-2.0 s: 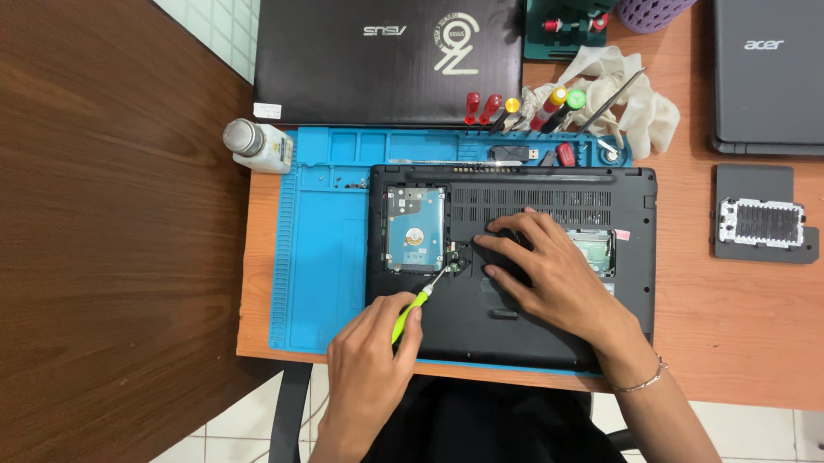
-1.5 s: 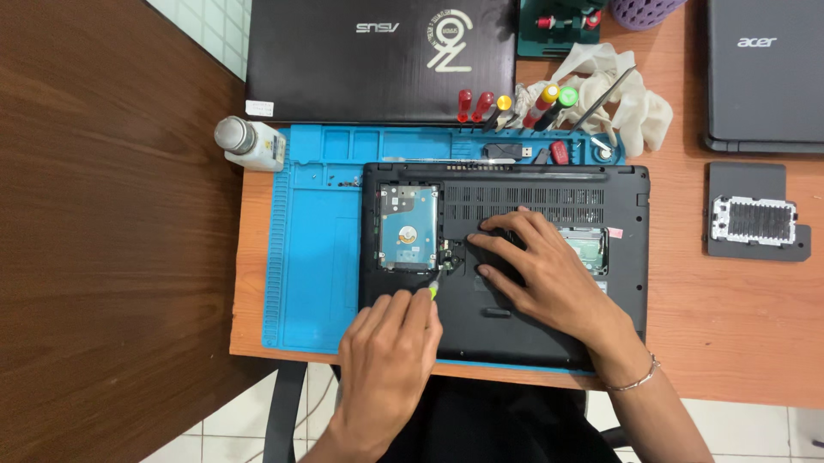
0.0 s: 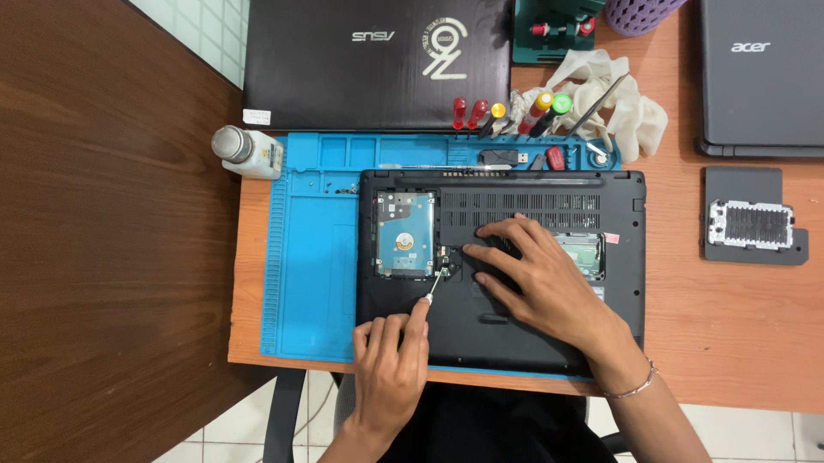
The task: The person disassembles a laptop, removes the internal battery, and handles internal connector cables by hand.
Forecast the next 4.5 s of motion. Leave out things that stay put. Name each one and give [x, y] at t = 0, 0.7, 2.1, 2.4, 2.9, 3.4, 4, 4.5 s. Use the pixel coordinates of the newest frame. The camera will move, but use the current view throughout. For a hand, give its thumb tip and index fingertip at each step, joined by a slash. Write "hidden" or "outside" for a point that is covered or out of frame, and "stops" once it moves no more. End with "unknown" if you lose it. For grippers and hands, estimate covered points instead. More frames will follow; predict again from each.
green-handled screwdriver: [427, 301] [424, 304] [420, 323] [340, 270] [335, 261] [340, 259] [393, 231] [479, 122]
left hand: [425, 329]/[423, 300] [421, 321]/[421, 295] [419, 332]/[419, 307] [344, 282]/[334, 261] [340, 268]/[328, 261] [345, 264]/[335, 261] [412, 230]/[397, 213] [531, 130]/[508, 112]
right hand: [479, 282]/[470, 250] [479, 282]/[470, 250] [477, 281]/[467, 251] [474, 286]/[461, 255] [472, 289]/[454, 257] [467, 291]/[454, 263] [521, 264]/[516, 228] [573, 237]/[577, 195]

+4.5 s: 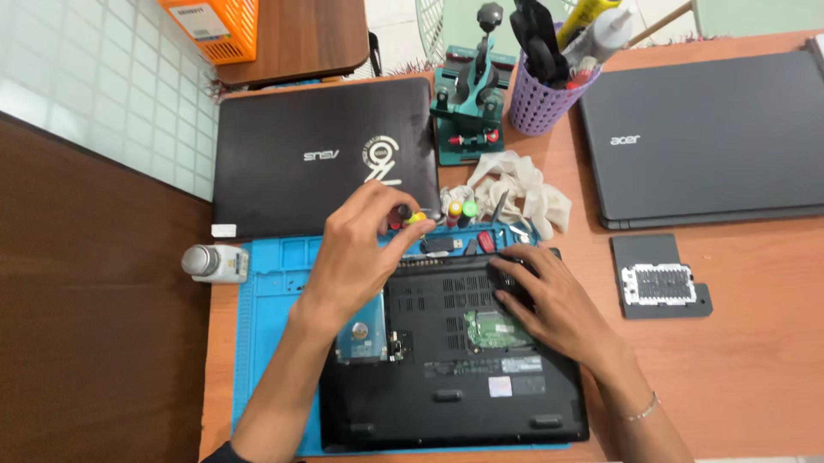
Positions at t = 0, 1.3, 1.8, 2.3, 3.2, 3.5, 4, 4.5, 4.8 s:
green-handled screwdriver: [403, 213] [424, 202] [424, 202] [427, 203] stops
left hand: [430, 225]/[411, 213] [441, 206]/[430, 201] [441, 209]/[433, 197] [439, 213]/[434, 185] [418, 430]/[403, 347] [416, 459]/[414, 353] [418, 456]/[423, 355] [420, 459]/[420, 354] [432, 462]/[431, 350]
right hand: [499, 297]/[494, 261] [501, 294]/[505, 247] [500, 299]/[504, 249] [498, 307]/[505, 249] [490, 430]/[491, 337] outside/[480, 335] [499, 460]/[479, 330] [465, 414]/[480, 329] [461, 381]/[495, 346]

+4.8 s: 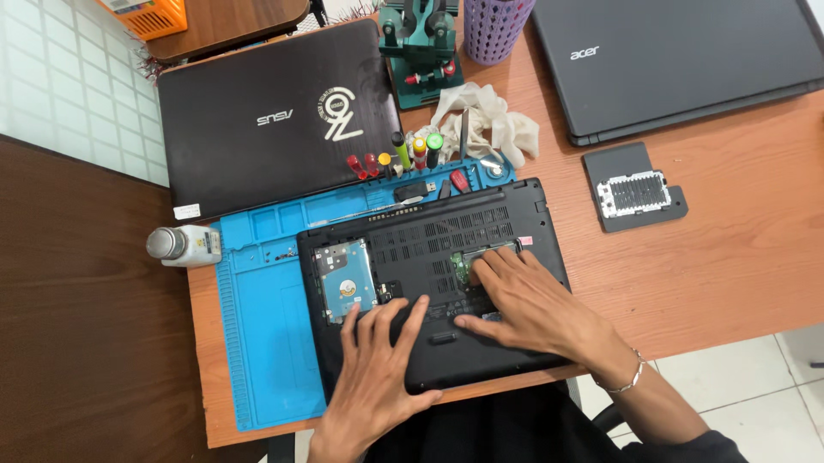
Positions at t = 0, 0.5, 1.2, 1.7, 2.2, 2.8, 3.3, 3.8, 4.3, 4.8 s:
laptop bottom cover with hard drive: [431, 291] [431, 291] [431, 291] [431, 291] [443, 292] [442, 297] [447, 298] [447, 300] [443, 295] [440, 293]
left hand: [440, 403]/[424, 298] [496, 344]/[481, 286] [542, 293]/[516, 282] [550, 276]/[519, 277] [545, 277]/[522, 281] [316, 298]/[294, 285] [319, 302]/[305, 296] [315, 276]/[295, 271] [303, 282]/[291, 267] [294, 289]/[291, 269]
right hand: [457, 322]/[486, 284] [546, 250]/[541, 236] [566, 235]/[558, 227] [561, 228]/[552, 211] [551, 218]/[550, 213] [558, 243]/[553, 219] [556, 257]/[557, 210] [562, 256]/[557, 204] [565, 252]/[559, 203] [569, 249]/[557, 208]

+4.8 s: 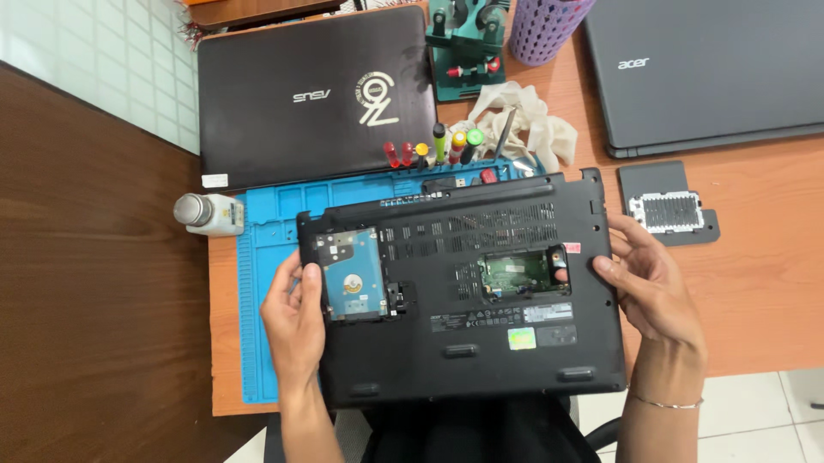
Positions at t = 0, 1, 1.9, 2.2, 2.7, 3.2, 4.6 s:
laptop bottom cover with hard drive: [461, 289] [515, 316] [482, 284] stops
left hand: [313, 267]/[312, 246] [297, 336]/[265, 325] [340, 355]/[340, 341] [329, 341]/[331, 321] [329, 319]/[324, 300] [412, 274]/[416, 264] [620, 207]/[643, 171]
right hand: [598, 262]/[590, 219] [722, 339]/[718, 303] [634, 283]/[628, 246] [618, 282]/[619, 244] [616, 281]/[617, 246] [660, 253]/[673, 222] [668, 261]/[696, 201]

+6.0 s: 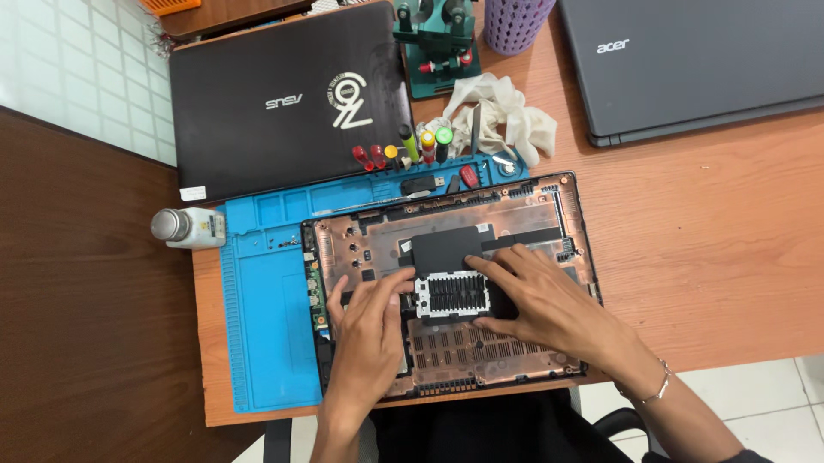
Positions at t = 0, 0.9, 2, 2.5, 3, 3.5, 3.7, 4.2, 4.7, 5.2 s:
laptop bottom cover with hard drive: [455, 291] [455, 291] [562, 279] [711, 245] [727, 237] [723, 231] [726, 232] [719, 233] [711, 234] [701, 233]
small black access panel with silver vent: [453, 279] [749, 220] stops
left hand: [395, 296]/[414, 274] [310, 305]/[297, 289] [421, 277]/[416, 265] [587, 260]/[561, 233] [610, 280]/[561, 228] [631, 278]/[584, 226] [641, 276]/[591, 223] [641, 279]/[597, 227] stops
right hand: [484, 328]/[469, 253] [576, 258]/[605, 207] [731, 265]/[725, 243] outside outside outside outside outside outside outside

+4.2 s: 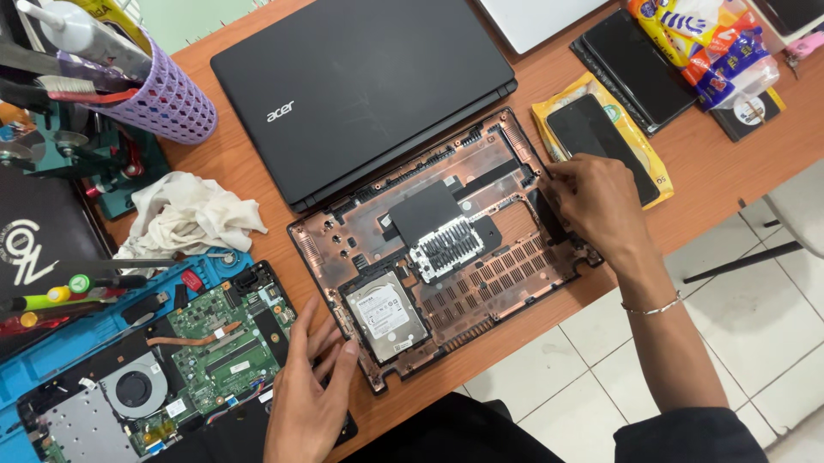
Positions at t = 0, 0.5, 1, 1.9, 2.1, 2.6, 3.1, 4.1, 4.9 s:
laptop bottom cover with hard drive: [442, 244] [443, 244] [438, 244] [467, 236] stops
black laptop body with motherboard and battery: [187, 379] [187, 379] [187, 379] [187, 379] [187, 379] [187, 379] [187, 379] [268, 374] [195, 403]
left hand: [350, 339]/[312, 294] [352, 342]/[313, 300] [350, 340]/[314, 296] [224, 382]/[233, 391] [160, 420]/[181, 426] outside outside outside outside
right hand: [551, 183]/[549, 169] [553, 181]/[548, 163] [544, 178]/[546, 170] [429, 257]/[431, 224] [358, 314]/[355, 277] [333, 342]/[338, 301] [320, 330]/[312, 301] [296, 335]/[305, 307] [275, 337]/[273, 308]

